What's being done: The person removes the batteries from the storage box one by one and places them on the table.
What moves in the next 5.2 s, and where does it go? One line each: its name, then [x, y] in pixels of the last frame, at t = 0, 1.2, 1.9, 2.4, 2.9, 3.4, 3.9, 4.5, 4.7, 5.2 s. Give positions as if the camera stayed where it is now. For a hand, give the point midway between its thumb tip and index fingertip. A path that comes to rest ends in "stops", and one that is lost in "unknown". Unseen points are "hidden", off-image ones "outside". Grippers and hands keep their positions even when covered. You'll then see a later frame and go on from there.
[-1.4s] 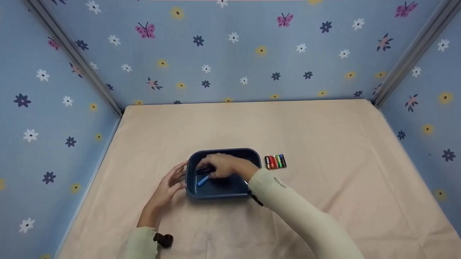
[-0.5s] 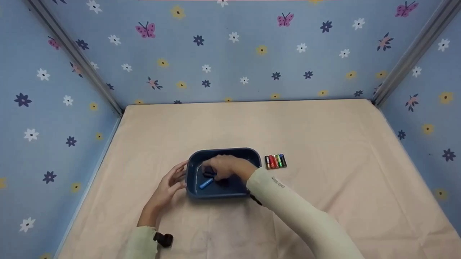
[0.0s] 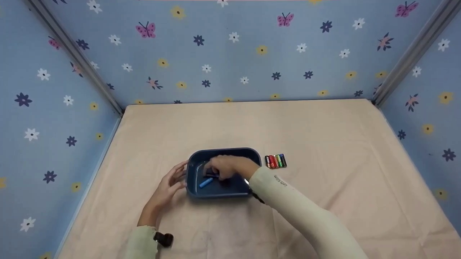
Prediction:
black and blue battery: [212, 175] [220, 166] [237, 156] [250, 150] [268, 148] [286, 148] [288, 147] [288, 154] [287, 157] [286, 159]
right hand: [207, 174] [215, 164] [231, 155] [242, 149] [262, 146] [279, 146] [281, 145] [282, 153] stops

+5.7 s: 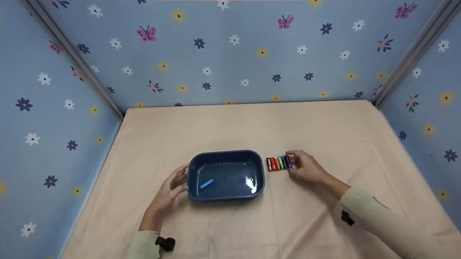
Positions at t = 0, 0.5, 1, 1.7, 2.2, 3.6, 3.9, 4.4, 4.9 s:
right hand: [283, 158] [284, 147] [273, 143] [254, 145] [237, 152] [202, 169] [201, 176] [202, 180] [202, 189]

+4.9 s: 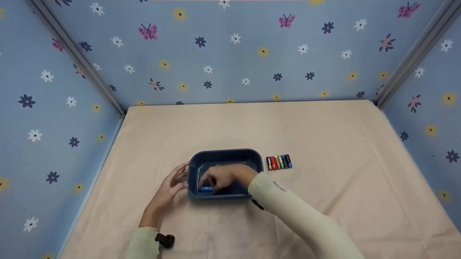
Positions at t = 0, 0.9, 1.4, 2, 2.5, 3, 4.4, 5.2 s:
light blue battery: [206, 189] [214, 188] [218, 183] [214, 179] [217, 175] [225, 170] [260, 150] [284, 150]
right hand: [201, 187] [210, 185] [214, 180] [211, 177] [212, 173] [220, 167] [254, 148] [279, 148]

